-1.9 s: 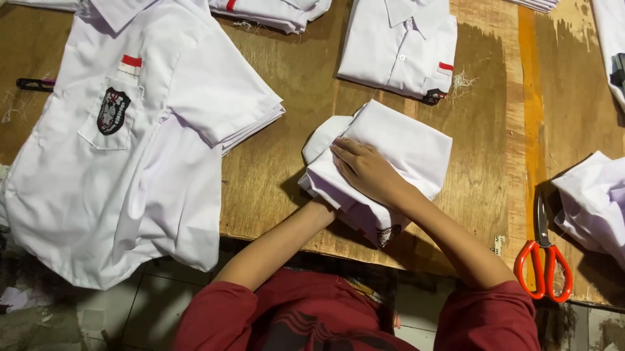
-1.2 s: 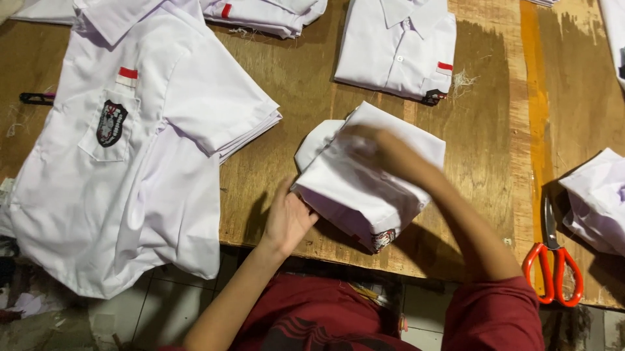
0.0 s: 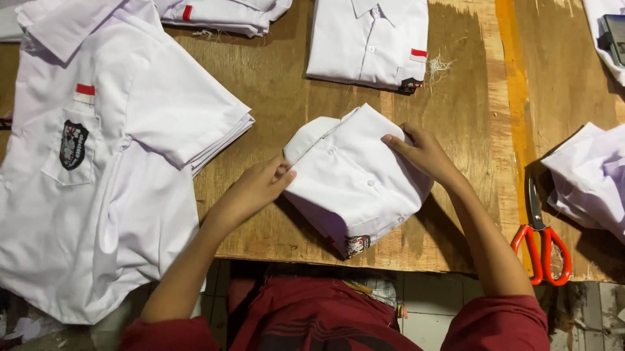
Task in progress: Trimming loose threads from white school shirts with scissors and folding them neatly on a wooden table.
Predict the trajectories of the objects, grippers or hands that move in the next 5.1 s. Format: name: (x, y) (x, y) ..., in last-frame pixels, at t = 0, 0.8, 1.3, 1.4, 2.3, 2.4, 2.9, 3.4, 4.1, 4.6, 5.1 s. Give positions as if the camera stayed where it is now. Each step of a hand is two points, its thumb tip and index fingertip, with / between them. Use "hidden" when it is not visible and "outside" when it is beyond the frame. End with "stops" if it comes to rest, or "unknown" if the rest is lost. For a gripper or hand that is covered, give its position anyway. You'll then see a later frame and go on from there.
white school shirt with badge: (358, 179) (362, 195) (371, 173) (366, 163) (351, 168) (351, 168) (354, 165) (349, 170) stops
left hand: (297, 175)/(294, 167) (304, 179)/(292, 178) (315, 136)/(315, 131) (319, 113)/(317, 105) (300, 133)/(292, 119) (300, 132)/(292, 118) (302, 165)/(296, 168) (289, 217)/(285, 225) (355, 168)/(362, 139) (382, 154)/(398, 130) (383, 153)/(397, 128)
right hand: (385, 139)/(391, 139) (395, 157)/(396, 160) (422, 157)/(417, 158) (414, 156)/(409, 155) (397, 124)/(405, 120) (396, 124)/(405, 119) (318, 133)/(306, 117) (306, 137)/(291, 115) (391, 120)/(384, 109) (406, 218)/(407, 202) (412, 229)/(414, 213)

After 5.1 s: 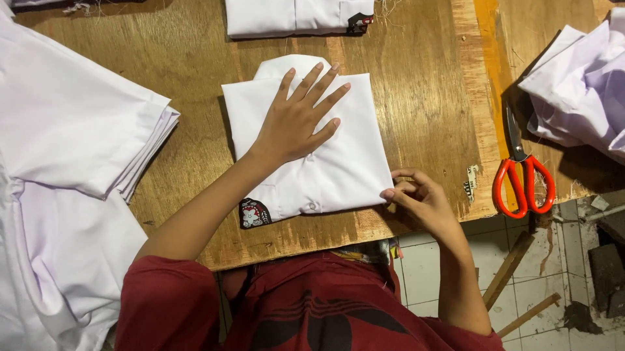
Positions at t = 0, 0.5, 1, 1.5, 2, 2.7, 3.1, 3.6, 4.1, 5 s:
white school shirt with badge: (307, 144) (308, 147) (308, 145) (308, 151) (304, 153) (306, 158) (306, 168) (289, 172) (320, 130) (329, 140)
left hand: (339, 119)/(350, 84) (341, 127)/(356, 93) (271, 81)/(262, 80) (274, 99)/(270, 98) (292, 146)/(283, 103) (280, 183)/(274, 151) (246, 182)/(237, 179) (306, 167)/(294, 121) (408, 139)/(404, 134) (269, 189)/(258, 186)
right hand: (387, 195)/(387, 176) (378, 201)/(384, 166) (343, 79)/(344, 68) (333, 93)/(342, 85) (291, 147)/(287, 109) (310, 189)/(297, 158) (340, 187)/(326, 168) (350, 178)/(311, 142) (376, 124)/(356, 110) (400, 177)/(400, 167)

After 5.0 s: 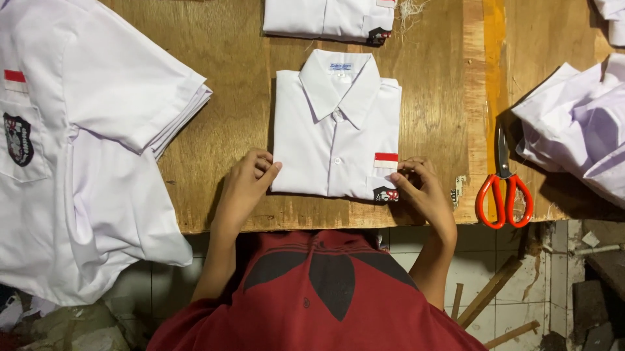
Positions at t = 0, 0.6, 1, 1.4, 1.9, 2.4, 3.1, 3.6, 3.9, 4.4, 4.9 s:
white school shirt with badge: (337, 133) (335, 133) (337, 136) (336, 136) (337, 137) (337, 136) (338, 142) (339, 139) (339, 137) (333, 144) (333, 110)
left hand: (280, 166)/(270, 163) (281, 180)/(274, 167) (280, 183)/(273, 170) (276, 178)/(269, 166) (338, 129)/(336, 90) (336, 131)/(333, 92) (286, 116)/(277, 108) (284, 118)/(278, 108) (284, 118)/(276, 107) (290, 114)/(284, 104) (281, 67)/(277, 46)
right hand: (394, 174)/(396, 166) (393, 195)/(398, 180) (385, 204)/(395, 179) (386, 198)/(397, 178) (345, 130)/(358, 96) (343, 130)/(356, 98) (389, 124)/(398, 111) (387, 123)/(389, 100) (387, 141)/(378, 121) (374, 120)/(387, 113) (380, 106)/(405, 66)

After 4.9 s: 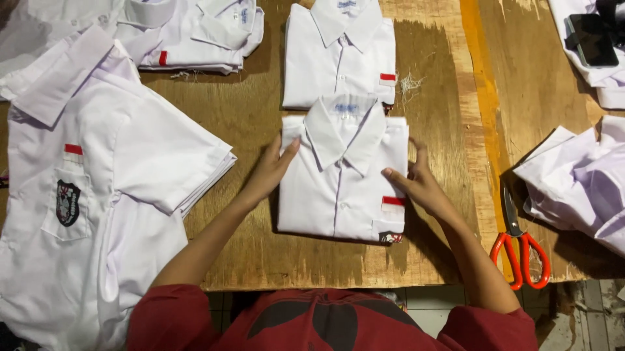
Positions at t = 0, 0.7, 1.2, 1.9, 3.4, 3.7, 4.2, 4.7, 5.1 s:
white school shirt with badge: (343, 173) (337, 40) (340, 40) (332, 58) stops
white school shirt with badge: (98, 205) (98, 205) (98, 205) (98, 205) (98, 205) (98, 205) (118, 204) (155, 183) (203, 204)
left hand: (298, 140)/(294, 121) (289, 16)/(279, 5) (291, 23)/(284, 10) (331, 41)/(329, 9) (270, 198)/(275, 182) (120, 245)/(111, 230) (93, 249)/(95, 246) (186, 228)/(182, 229) (317, 234)/(321, 226)
right hand: (386, 172)/(407, 136) (380, 30)/(389, 13) (386, 28)/(390, 18) (357, 42)/(363, 14) (305, 174)/(300, 158) (195, 162)/(180, 154) (149, 139)/(156, 104) (189, 80)/(186, 79) (289, 68)/(290, 64)

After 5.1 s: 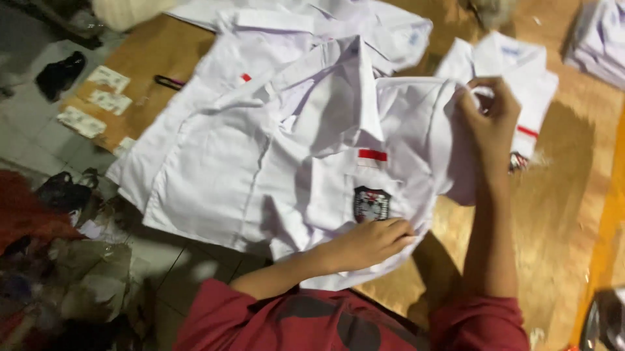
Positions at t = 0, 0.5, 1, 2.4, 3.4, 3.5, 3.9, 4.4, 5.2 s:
white school shirt with badge: (312, 171) (412, 220) (402, 216) (430, 218) (409, 217) (407, 217) (424, 231) (417, 244) (421, 225)
left hand: (402, 244)/(410, 240) (519, 341)/(556, 328) (332, 180)/(334, 147) (387, 320)/(399, 317) (311, 148)/(313, 161) (311, 149)/(312, 163) (335, 190)/(317, 201) (336, 196)/(338, 192) (316, 120)/(321, 122)
right hand: (462, 94)/(466, 92) (552, 162)/(555, 151) (528, 275)/(530, 275) (529, 193)/(544, 178) (426, 289)/(447, 267) (413, 290)/(431, 271) outside (536, 296)/(526, 295) (619, 289)/(606, 282)

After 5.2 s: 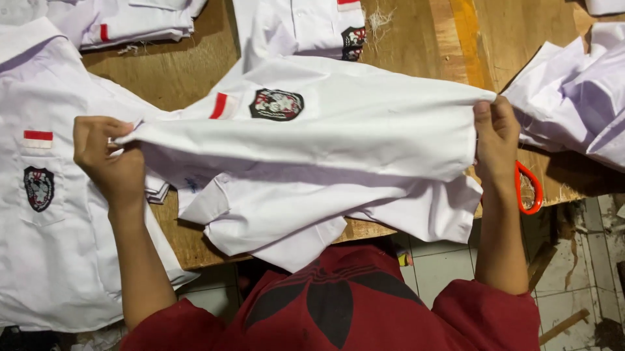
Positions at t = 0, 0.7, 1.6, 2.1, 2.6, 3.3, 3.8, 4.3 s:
white school shirt with badge: (317, 156) (317, 169) (318, 169) (314, 170) (314, 165) stops
left hand: (132, 133)/(133, 134) (183, 140)/(194, 144) (189, 154)/(187, 143) (265, 132)/(263, 140) (285, 140)/(289, 132) (280, 127)/(276, 117) (276, 124)/(273, 125) (273, 123)/(271, 125)
right hand: (483, 103)/(475, 102) (396, 142)/(407, 115) (460, 115)/(460, 92) (302, 116)/(297, 110) (286, 137)/(294, 111) (292, 129)/(288, 120) stops

